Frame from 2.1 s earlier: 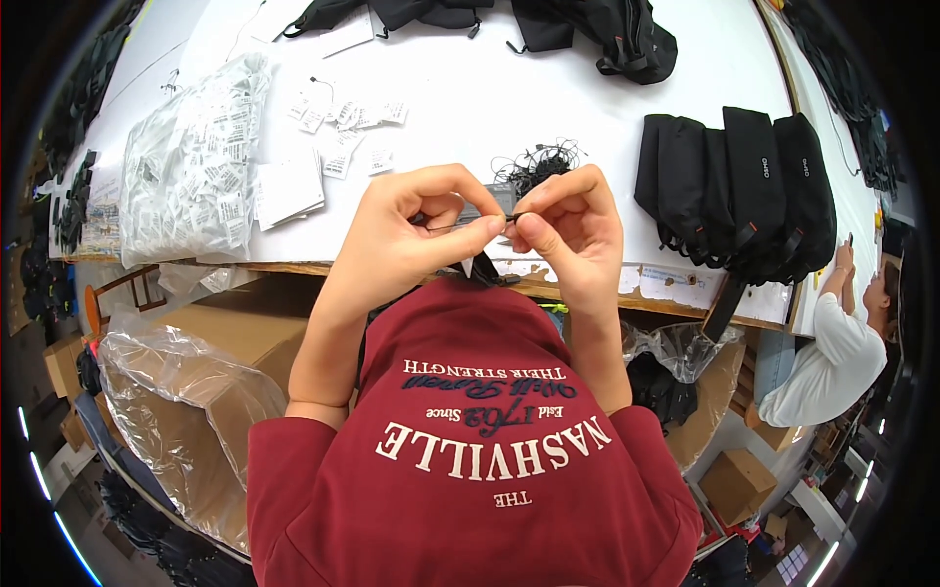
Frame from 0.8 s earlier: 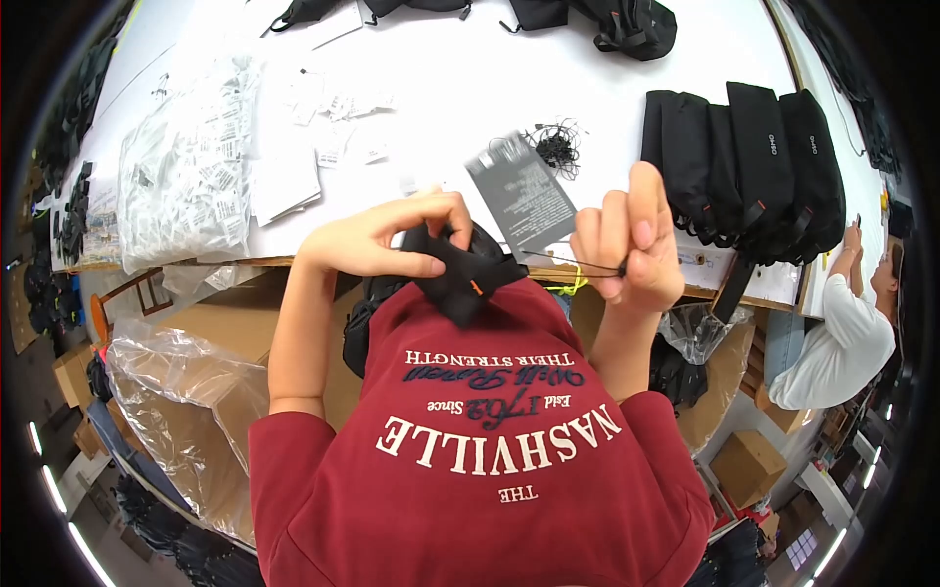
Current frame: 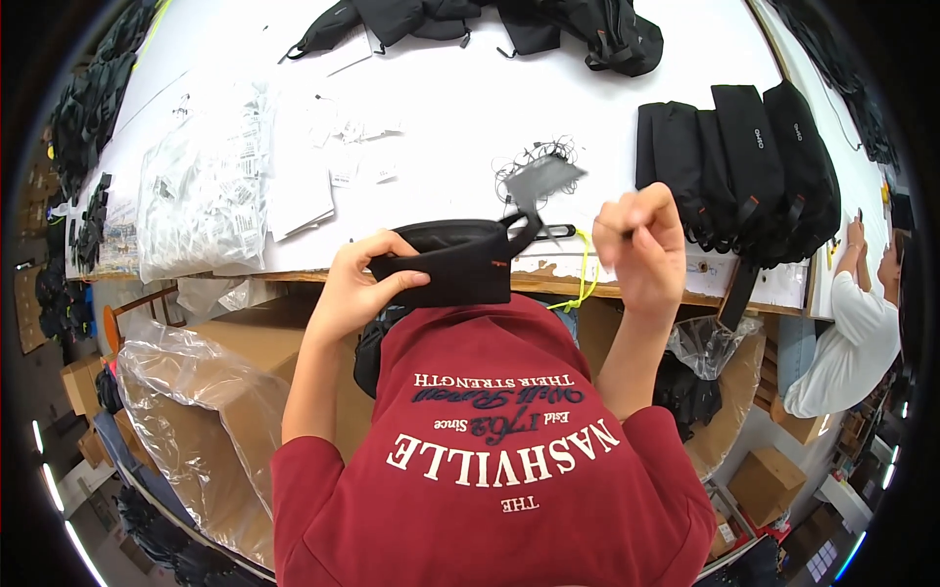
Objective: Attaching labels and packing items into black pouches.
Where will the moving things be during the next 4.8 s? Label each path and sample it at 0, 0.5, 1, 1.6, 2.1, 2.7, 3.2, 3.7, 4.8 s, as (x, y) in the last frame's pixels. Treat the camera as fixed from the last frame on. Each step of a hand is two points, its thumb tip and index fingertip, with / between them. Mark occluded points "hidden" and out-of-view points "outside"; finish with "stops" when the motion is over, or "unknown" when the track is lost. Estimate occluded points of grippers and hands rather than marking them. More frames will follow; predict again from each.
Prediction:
black zip pouch: (448, 264) (448, 347) (377, 327) (460, 286) (475, 290) (485, 293) (483, 274) (457, 245) (456, 253)
gray hang tag with string: (543, 179) (519, 286) (565, 302) (578, 210) (589, 195) hidden hidden hidden hidden
small white sachet: (382, 173) (382, 173) (382, 173) (382, 173) (382, 173) (382, 173) (374, 156) hidden hidden
left hand: (423, 287)/(414, 274) (414, 393)/(413, 368) (357, 335)/(347, 322) (451, 317)/(447, 303) (467, 320)/(463, 307) (472, 308)/(471, 297) (381, 163)/(374, 151) (426, 234)/(415, 171) (398, 228)/(399, 211)
right hand: (633, 239)/(628, 212) (514, 296)/(494, 274) (566, 316)/(565, 294) (589, 206)/(568, 204) (596, 182)/(581, 184) (499, 308)/(522, 292) (523, 307)/(536, 296) (511, 289)/(509, 272) (545, 234)/(538, 243)

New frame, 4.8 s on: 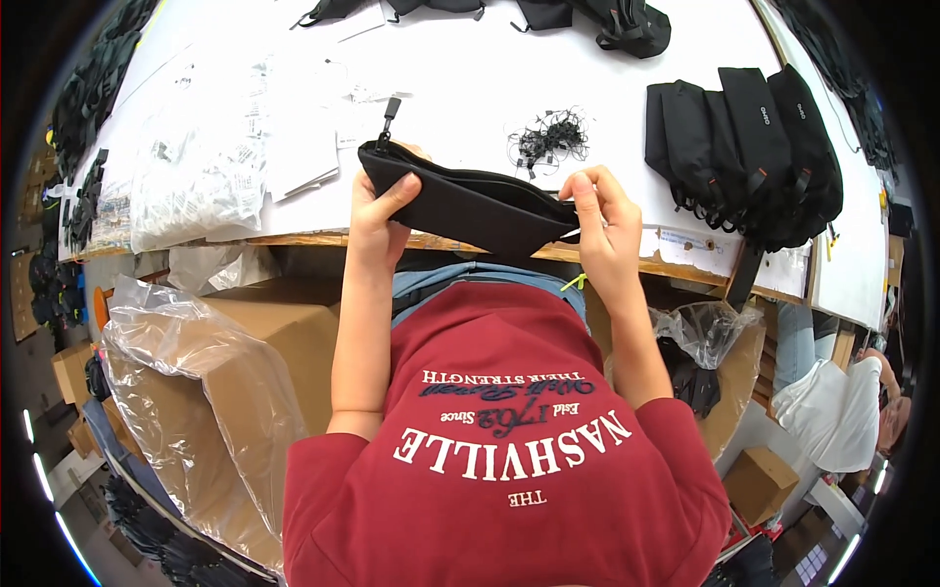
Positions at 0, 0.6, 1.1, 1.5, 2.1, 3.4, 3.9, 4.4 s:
black zip pouch: (470, 205) (493, 242) (428, 198) (426, 198) (422, 204) (418, 212) (470, 234) (478, 229)
left hand: (411, 174)/(412, 162) (464, 169)/(490, 164) (352, 101)/(387, 113) (354, 108)/(386, 117) (353, 117)/(387, 120) (358, 126)/(392, 130) (429, 248)/(356, 158) (433, 227)/(431, 199)
right hand: (563, 190)/(555, 201) (516, 177)/(521, 162) (507, 261)/(500, 252) (503, 267)/(498, 257) (499, 263)/(492, 256) (480, 288)/(481, 267) (552, 212)/(524, 214) (534, 245)/(525, 191)

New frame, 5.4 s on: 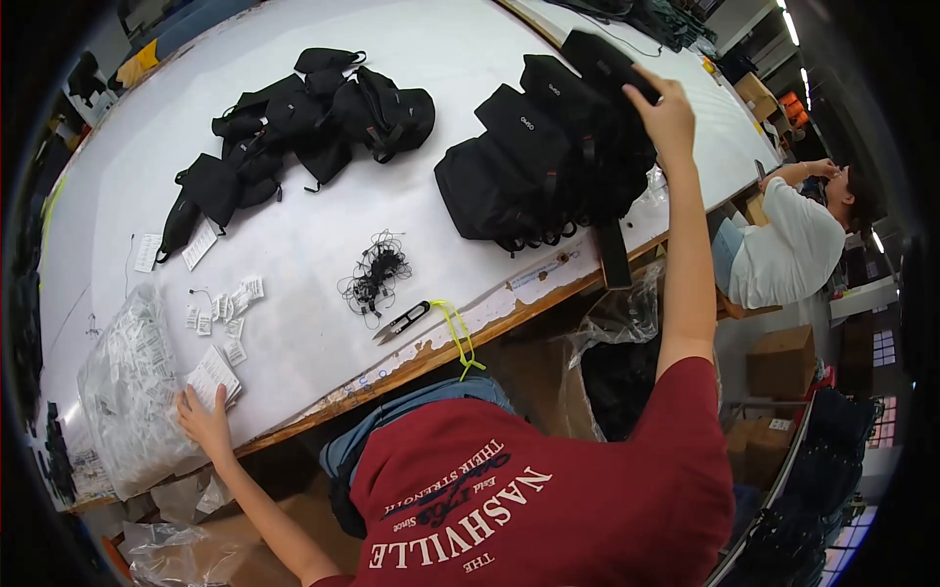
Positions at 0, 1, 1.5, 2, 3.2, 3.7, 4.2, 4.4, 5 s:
black zip pouch: (605, 66) (557, 95) stops
gray and white hang tag cards: (213, 377) (221, 398) (245, 425) (256, 413) (279, 407) (285, 403) (288, 361) (321, 274) (284, 301)
tangle of black tag strings: (376, 274) (376, 274) (378, 279) (358, 261) (351, 269) (350, 281) (344, 276) (359, 277) (348, 279)
single black tag string: hidden hidden (361, 246) (365, 200) (347, 210) (338, 219) (319, 223) (318, 236) (377, 262)
left hand: (219, 389)/(184, 389) (217, 405)/(198, 404) (263, 411)/(259, 401) (286, 400)/(271, 387) (315, 395)/(309, 384) (319, 392)/(314, 384) (334, 335)/(313, 322) (356, 259)/(327, 248) (317, 280)/(311, 275)
right hand: (624, 89)/(635, 68) (375, 274)/(377, 269) (361, 241)/(370, 236) (350, 176)/(359, 176) (331, 156)/(334, 163) (321, 178)/(326, 178) (304, 207)/(310, 200) (305, 207)/(310, 211) (356, 242)/(355, 243)

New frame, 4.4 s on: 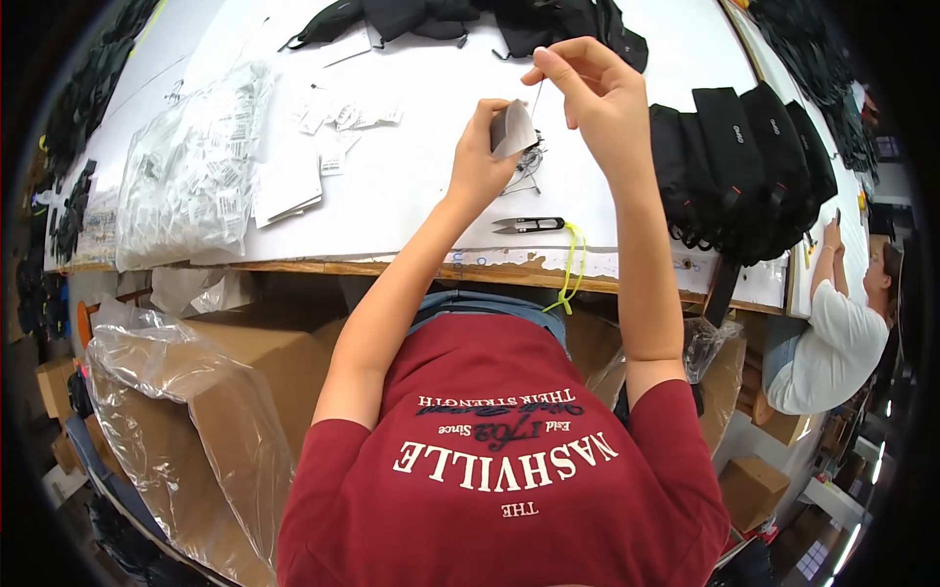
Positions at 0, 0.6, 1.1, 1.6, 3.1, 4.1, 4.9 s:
gray and white hang tag cards: (513, 129) (457, 130) (474, 177) (469, 194) (534, 211) (557, 180) (543, 158)
single black tag string: (538, 94) (575, 155) (510, 156) (503, 169) hidden (582, 167) (568, 138)
bunch of black pouches: (602, 28) (602, 28) (602, 28) (602, 28) (609, 32) (479, 38) (479, 38)
black zip pouch: hidden hidden hidden hidden hidden (514, 108) (539, 97)
left hand: (530, 142)/(509, 113) (487, 134)/(477, 127) (490, 180)/(473, 185) (485, 195)/(475, 192) (595, 46)/(554, 54) (453, 161)/(431, 153) (530, 130)/(533, 134)
right hand: (547, 60)/(542, 67) (570, 124)/(562, 125) (507, 162)/(516, 160) (500, 179)/(498, 164) (573, 205)/(561, 215) (585, 177)/(580, 188) (548, 151)/(548, 148)

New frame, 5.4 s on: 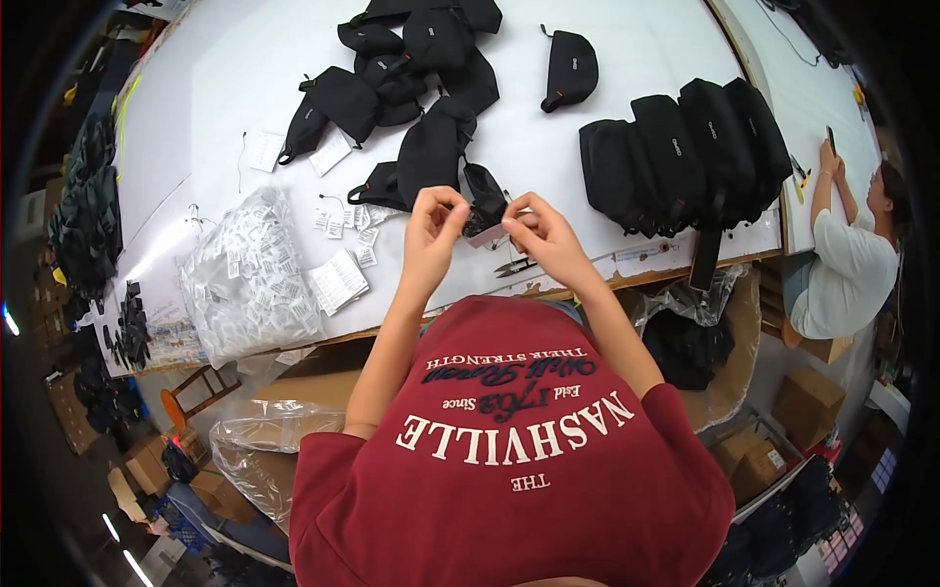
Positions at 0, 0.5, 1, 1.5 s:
gray and white hang tag cards: (492, 232) (512, 254) (529, 250) (520, 255)
single black tag string: (504, 205) (518, 227) (525, 227) (516, 229)
black zip pouch: (483, 198) (517, 245) (521, 222) (512, 218)
left hand: (464, 208)/(465, 205) (499, 217)/(499, 214) (510, 234)/(508, 231) (505, 233)/(504, 231)
right hand: (506, 226)/(510, 224) (545, 216)/(537, 216) (542, 204)/(541, 193) (522, 207)/(525, 190)

